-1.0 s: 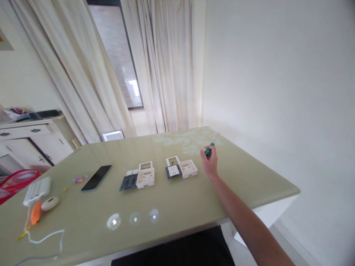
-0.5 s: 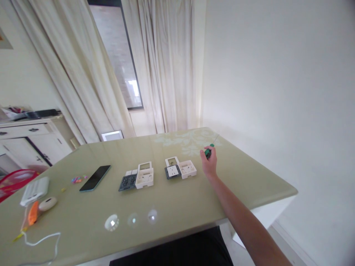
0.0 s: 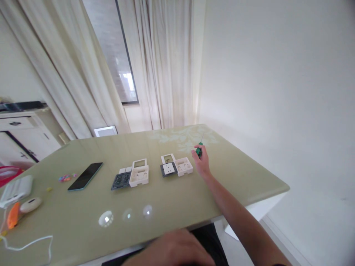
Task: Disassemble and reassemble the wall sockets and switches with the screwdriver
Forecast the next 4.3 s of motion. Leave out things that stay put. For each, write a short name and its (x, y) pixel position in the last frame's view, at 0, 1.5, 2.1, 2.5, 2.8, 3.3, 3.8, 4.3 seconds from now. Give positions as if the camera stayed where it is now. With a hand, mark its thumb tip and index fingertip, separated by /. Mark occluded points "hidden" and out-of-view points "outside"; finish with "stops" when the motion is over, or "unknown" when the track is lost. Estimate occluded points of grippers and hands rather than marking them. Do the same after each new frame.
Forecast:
green-handled screwdriver: (200, 147) (180, 164) (176, 164) (175, 165) (173, 168) (175, 165) stops
white square mounting box: (139, 176) (154, 195) (170, 199) stops
dark gray switch module: (122, 180) (122, 180) (122, 180) (122, 180) (122, 180) (121, 186) (159, 184) (167, 191)
left hand: (195, 257)/(201, 235) (149, 209)/(153, 183) (160, 216)/(168, 187) (143, 173)/(145, 169) (143, 175)/(146, 173) (116, 196)/(124, 179) (159, 203)/(162, 173) (167, 211)/(172, 180)
right hand: (192, 151)/(194, 149) (174, 172)/(173, 167) (170, 170)/(170, 169) (170, 170)/(170, 169) (169, 172)/(168, 172) (172, 170)/(170, 169) (174, 172)/(170, 168) (174, 173)/(171, 168)

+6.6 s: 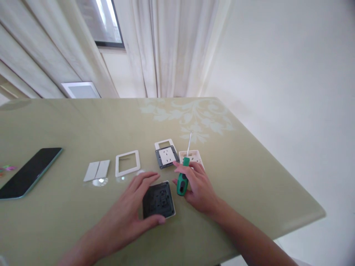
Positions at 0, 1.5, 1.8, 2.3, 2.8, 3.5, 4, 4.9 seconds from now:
green-handled screwdriver: (185, 168) (178, 182) (178, 183) (177, 183) (179, 183) stops
left hand: (159, 205)/(159, 176) (138, 192)/(148, 190) (138, 192)/(148, 192) (138, 192)/(147, 192) (140, 200)/(148, 198) (139, 205)/(151, 205) (143, 207)/(151, 208) (147, 226)/(150, 190)
right hand: (176, 180)/(175, 173) (169, 222)/(171, 197) stops

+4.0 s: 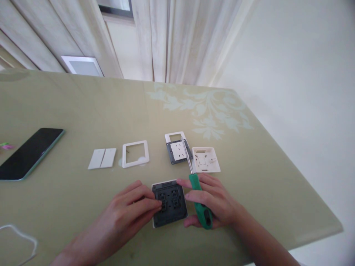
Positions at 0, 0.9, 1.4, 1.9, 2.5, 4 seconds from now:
green-handled screwdriver: (196, 185) (197, 185) (197, 185) (236, 203) (176, 188) (150, 214)
left hand: (153, 206)/(162, 208) (156, 224)/(161, 186) (155, 220)/(163, 186) (157, 217)/(163, 182) (159, 218)/(165, 182) (158, 220)/(165, 183)
right hand: (185, 227)/(186, 200) (186, 229)/(187, 201) (185, 228)/(186, 199) (264, 245)/(226, 191) (165, 183)/(178, 187) (161, 228)/(137, 192)

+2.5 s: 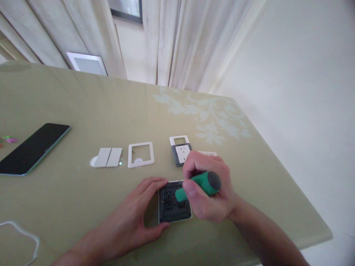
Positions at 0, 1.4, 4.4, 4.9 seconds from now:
green-handled screwdriver: (191, 188) (178, 210) (180, 207) (177, 213)
right hand: (181, 184)/(192, 188) (192, 221)/(160, 190) (188, 252)/(171, 194) (189, 243)/(166, 197)

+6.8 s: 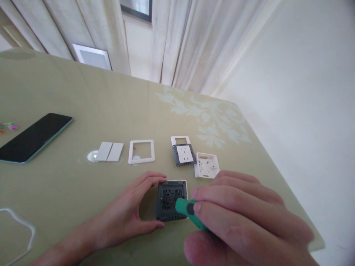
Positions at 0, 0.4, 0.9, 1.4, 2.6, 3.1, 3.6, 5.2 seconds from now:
green-handled screwdriver: (190, 209) (189, 210) (189, 211) (189, 210) (186, 206) (186, 206) (180, 210) (183, 213)
right hand: (173, 240)/(197, 215) (169, 240)/(204, 221) (173, 234)/(200, 223) (176, 244)/(202, 223) (168, 238)/(198, 214) (174, 223)/(202, 216) (175, 257)/(178, 206) (178, 235)/(180, 198)

